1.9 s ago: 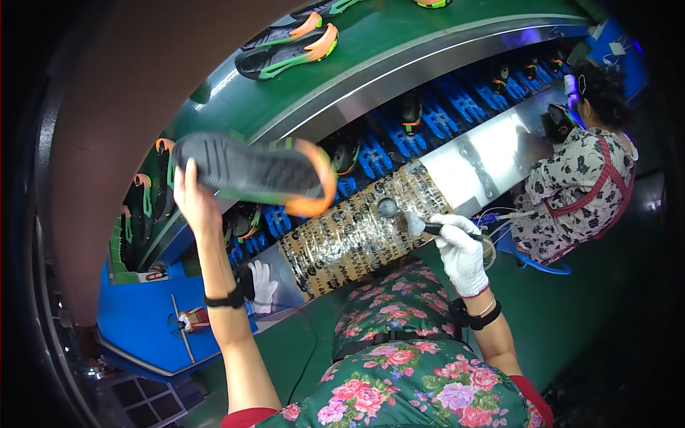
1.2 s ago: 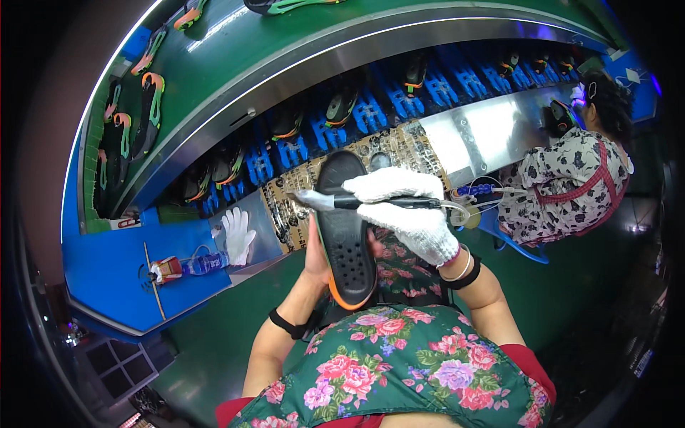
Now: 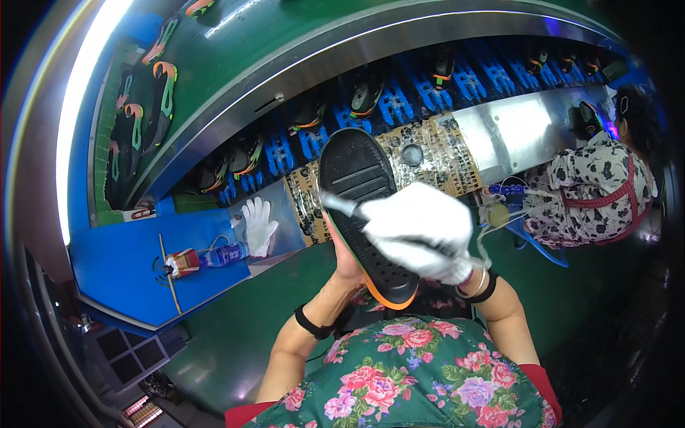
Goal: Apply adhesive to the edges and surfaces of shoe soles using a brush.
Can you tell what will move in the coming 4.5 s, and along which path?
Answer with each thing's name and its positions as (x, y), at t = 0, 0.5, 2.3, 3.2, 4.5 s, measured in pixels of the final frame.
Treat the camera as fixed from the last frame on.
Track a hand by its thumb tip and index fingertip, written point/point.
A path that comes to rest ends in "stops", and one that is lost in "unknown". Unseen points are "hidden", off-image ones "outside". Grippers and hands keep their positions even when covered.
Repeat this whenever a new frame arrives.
black shoe sole with orange and green trim: (364, 217) (342, 202) (298, 165) (299, 160) (316, 144)
glue brush with feed tube: (375, 219) (360, 205) (382, 235) (390, 230) (406, 220)
left hand: (317, 217)/(366, 192) (302, 212)/(351, 189) (268, 193)/(340, 168) (268, 183)/(335, 155) (293, 172)/(355, 145)
right hand: (383, 241)/(371, 224) (368, 237)/(352, 217) (380, 249)/(375, 235) (391, 243)/(389, 233) (405, 231)/(407, 221)

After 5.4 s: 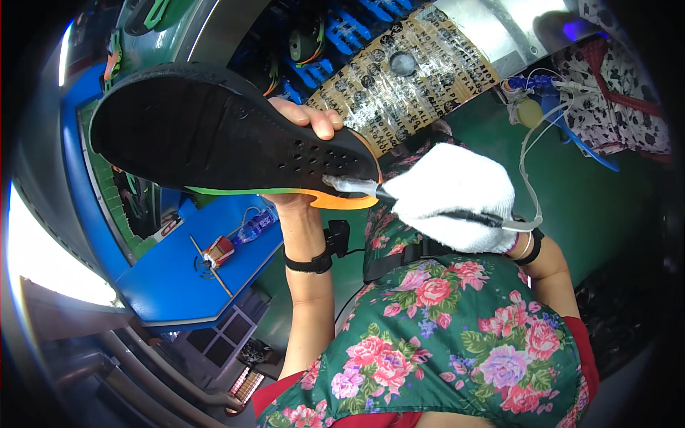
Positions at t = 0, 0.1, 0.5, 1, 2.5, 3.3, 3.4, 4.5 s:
black shoe sole with orange and green trim: (233, 137) (231, 134) (246, 117) (254, 109) (278, 91) (287, 98) (287, 100) (356, 115)
glue brush with feed tube: (401, 200) (402, 208) (396, 219) (400, 214) (408, 207) (399, 221) stops
left hand: (242, 154)/(294, 119) (242, 151)/(295, 117) (232, 165)/(307, 110) (224, 156)/(313, 104) (230, 141)/(336, 99) (220, 129)/(323, 83) (223, 122)/(326, 81) (290, 92)/(364, 97)
right hand: (410, 213)/(400, 199) (410, 223)/(399, 211) (404, 242)/(385, 243) (408, 236)/(393, 234) (417, 228)/(406, 222) (406, 222)/(396, 217) (405, 231)/(396, 227) (399, 236)/(387, 238)

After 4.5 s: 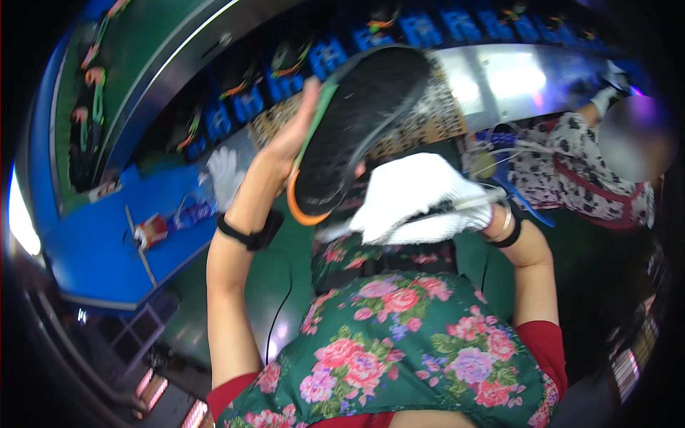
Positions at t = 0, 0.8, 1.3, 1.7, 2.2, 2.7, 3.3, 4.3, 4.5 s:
black shoe sole with orange and green trim: (353, 123) (328, 124) (350, 131) (329, 114) (295, 90) (272, 95) (274, 93) (322, 100) (322, 109)
glue brush with feed tube: (394, 218) (396, 179) (384, 123) (357, 161) (354, 147) (362, 177) (362, 183) (354, 209) (369, 180)
left hand: (304, 80)/(363, 111) (272, 140)/(327, 120) (305, 140)/(368, 122) (294, 129)/(350, 114) (258, 117)/(343, 69) (243, 110)/(316, 60) (230, 115)/(304, 60) (260, 106)/(328, 93) (271, 115)/(328, 100)
right hand: (387, 237)/(378, 236) (391, 195)/(393, 179) (385, 161)/(369, 142) (362, 188)/(348, 172) (358, 176)/(352, 159) (356, 193)/(351, 174) (354, 222)/(347, 213) (358, 228)/(343, 219) (366, 194)/(361, 186)

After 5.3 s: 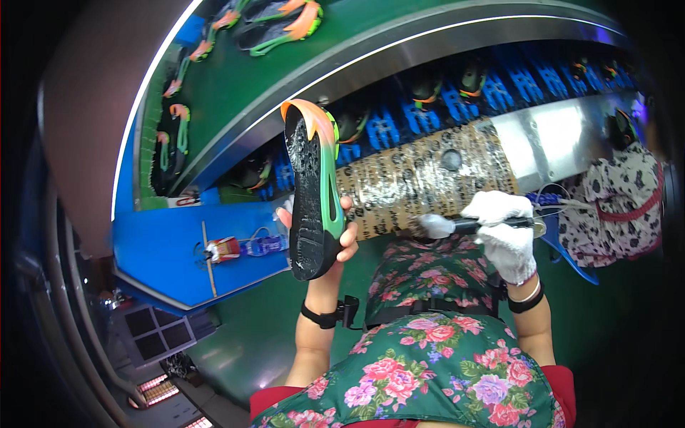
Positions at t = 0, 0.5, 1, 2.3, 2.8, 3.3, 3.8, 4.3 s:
black shoe sole with orange and green trim: (314, 190) (212, 123) (231, 84) hidden hidden hidden hidden hidden
glue brush with feed tube: (471, 226) (460, 206) (447, 207) (495, 213) (475, 208) (481, 205) (491, 191) (494, 141)
black shoe sole with orange and green trim: hidden hidden hidden hidden hidden hidden (330, 14) (364, 137)
left hand: (275, 211)/(328, 181) (182, 153)/(221, 102) (240, 84)/(188, 101) outside (297, 47)/(276, 33) (349, 4)/(341, 14) outside (358, 138)/(379, 135)
right hand: (481, 236)/(482, 224) (464, 209)/(461, 196) (450, 210)/(445, 197) (497, 214)/(497, 205) (475, 209)/(474, 200) (483, 205)/(481, 196) (495, 193)/(493, 183) (511, 150)/(503, 132)

